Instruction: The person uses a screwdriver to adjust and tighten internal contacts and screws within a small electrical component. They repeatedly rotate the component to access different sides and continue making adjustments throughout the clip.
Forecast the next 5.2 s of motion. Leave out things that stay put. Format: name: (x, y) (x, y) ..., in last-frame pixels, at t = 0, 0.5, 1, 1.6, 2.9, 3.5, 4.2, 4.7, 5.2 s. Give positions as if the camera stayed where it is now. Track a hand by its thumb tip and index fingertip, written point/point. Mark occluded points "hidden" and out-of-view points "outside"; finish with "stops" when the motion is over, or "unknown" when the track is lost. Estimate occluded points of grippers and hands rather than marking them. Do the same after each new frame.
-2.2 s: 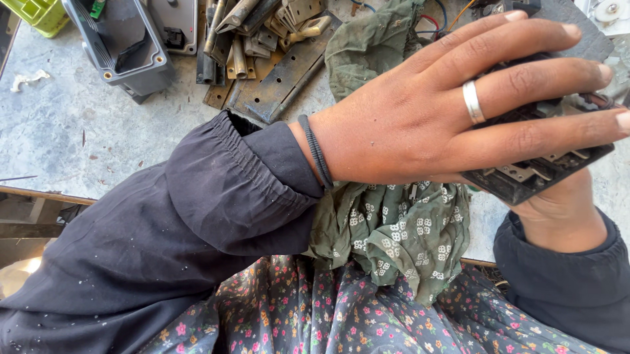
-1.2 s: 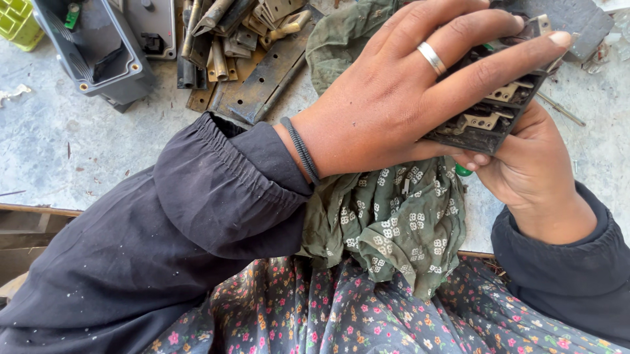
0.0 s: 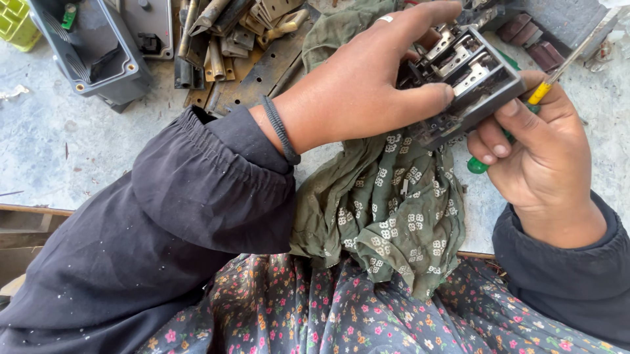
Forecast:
black electrical component with metal contacts: (461, 81) (460, 85) (461, 92) (465, 91) (421, 21) (447, 39) (433, 30) (447, 43) outside
green screwdriver with yellow collar: (538, 93) (537, 93) (534, 90) (538, 90) (471, 107) (461, 114) (460, 128) (456, 124) (508, 111)
left hand: (438, 96)/(454, 3) (433, 106)/(468, 17) (436, 101)/(463, 32) (428, 107)/(459, 18) (405, 53)/outside (421, 67)/(469, 10) (414, 54)/outside (420, 62)/(462, 10) outside
right hand: (510, 107)/(515, 103) (512, 110)/(514, 97) (513, 112)/(512, 98) (519, 103)/(513, 94) (463, 128)/(466, 83) (460, 132)/(457, 84) (462, 145)/(449, 96) (458, 142)/(442, 98) (496, 132)/(507, 73)

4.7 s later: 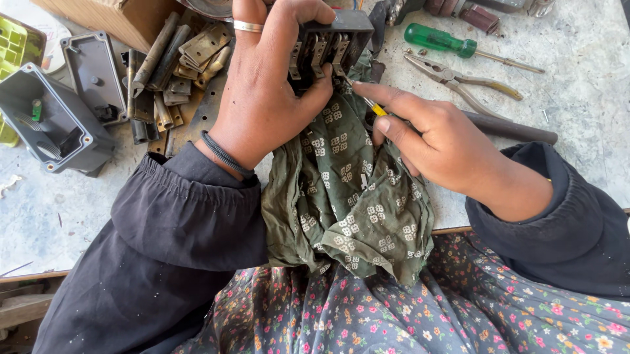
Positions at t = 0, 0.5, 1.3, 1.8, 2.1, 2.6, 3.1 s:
black electrical component with metal contacts: (325, 49) (268, 20) (323, 28) (320, 38) (338, 39) (372, 36) (384, 48)
green screwdriver with yellow collar: (378, 110) (408, 86) (417, 78) (432, 54) (413, 79) (459, 42) (477, 90)
left hand: (318, 69)/(315, 23) (250, 8)/outside (333, 48)/(277, 4) (296, 36)/(298, 0) (329, 50)/(304, 8) (372, 96)/(309, 12) (353, 100)/(338, 33)
right hand: (384, 125)/(358, 91) (405, 108)/(395, 55) (404, 94)/(411, 63) (420, 75)/(425, 47) (415, 107)/(412, 59) (440, 61)/(450, 34) (438, 75)/(450, 48)

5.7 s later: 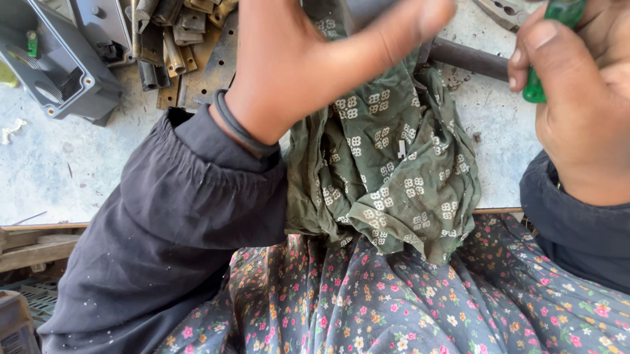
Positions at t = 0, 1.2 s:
green screwdriver with yellow collar: (563, 15) (483, 43)
right hand: (537, 51)/(549, 18) (504, 61)/(488, 29)

